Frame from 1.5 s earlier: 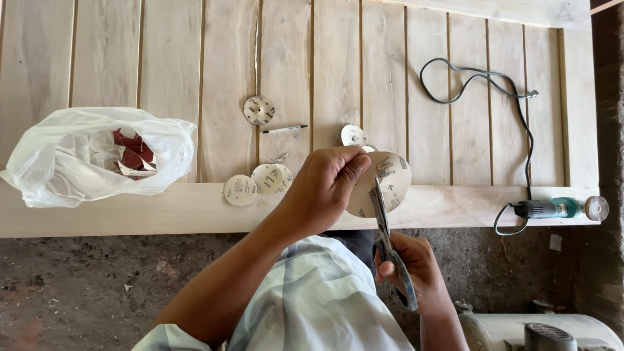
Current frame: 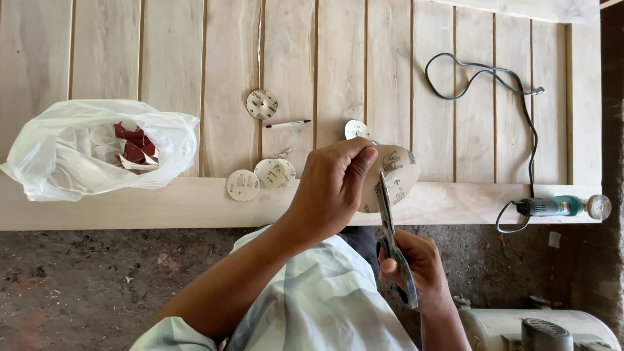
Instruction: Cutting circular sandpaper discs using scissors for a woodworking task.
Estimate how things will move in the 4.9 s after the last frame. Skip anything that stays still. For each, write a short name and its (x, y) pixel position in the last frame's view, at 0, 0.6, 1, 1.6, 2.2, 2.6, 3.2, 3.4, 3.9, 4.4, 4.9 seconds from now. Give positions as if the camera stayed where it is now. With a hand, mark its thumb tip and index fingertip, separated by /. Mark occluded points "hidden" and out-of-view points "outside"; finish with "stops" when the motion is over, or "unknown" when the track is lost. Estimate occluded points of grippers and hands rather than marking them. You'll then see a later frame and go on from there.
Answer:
grey-handled metal scissors: (390, 239) (395, 241) (400, 233) (398, 230) (400, 230) (417, 228) (401, 232) (400, 231) (396, 230) (408, 226) (400, 234)
round beige sandpaper disc: (386, 178) (393, 186) (397, 191) (408, 185) (409, 185) (425, 187) (404, 185) (404, 187) (404, 186) (415, 182) (408, 184)
left hand: (374, 149)/(365, 167) (388, 175)/(381, 174) (396, 184)/(386, 187) (396, 180)/(392, 187) (398, 178)/(391, 189) (405, 197)/(401, 196) (387, 174)/(376, 181) (387, 176)/(373, 184) (386, 175)/(373, 187) (394, 187)/(391, 190) (391, 168)/(372, 176)
right hand: (386, 265)/(384, 262) (400, 271)/(380, 261) (404, 251)/(373, 235) (398, 252)/(379, 241) (394, 249)/(383, 248) (421, 259)/(382, 241) (403, 257)/(381, 241) (396, 253)/(382, 245) (391, 249)/(381, 250) (405, 253)/(379, 245) (402, 257)/(380, 243)

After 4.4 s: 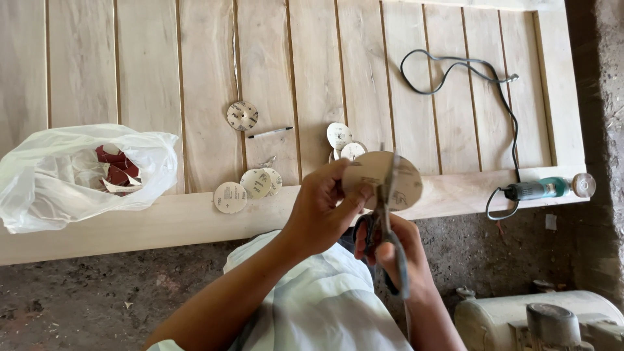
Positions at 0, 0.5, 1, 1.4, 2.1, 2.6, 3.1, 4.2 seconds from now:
grey-handled metal scissors: (386, 223) (379, 231) (378, 228) (375, 229) (377, 230) (380, 235) (444, 255) (386, 216)
round beige sandpaper disc: (382, 180) (374, 184) (373, 185) (369, 185) (368, 186) (369, 176) (382, 116) (349, 153)
left hand: (366, 187)/(365, 190) (361, 169)/(344, 179) (356, 175)/(346, 177) (347, 179)/(349, 173) (359, 172)/(355, 176) (354, 163)/(351, 170) (370, 126)/(365, 122) (254, 218)/(238, 189)
right hand: (382, 251)/(362, 245) (380, 255)/(364, 242) (387, 256)/(360, 248) (374, 253)/(361, 248) (371, 252)/(367, 252) (391, 261)/(364, 251) (462, 287)/(423, 255) (384, 227)/(377, 235)

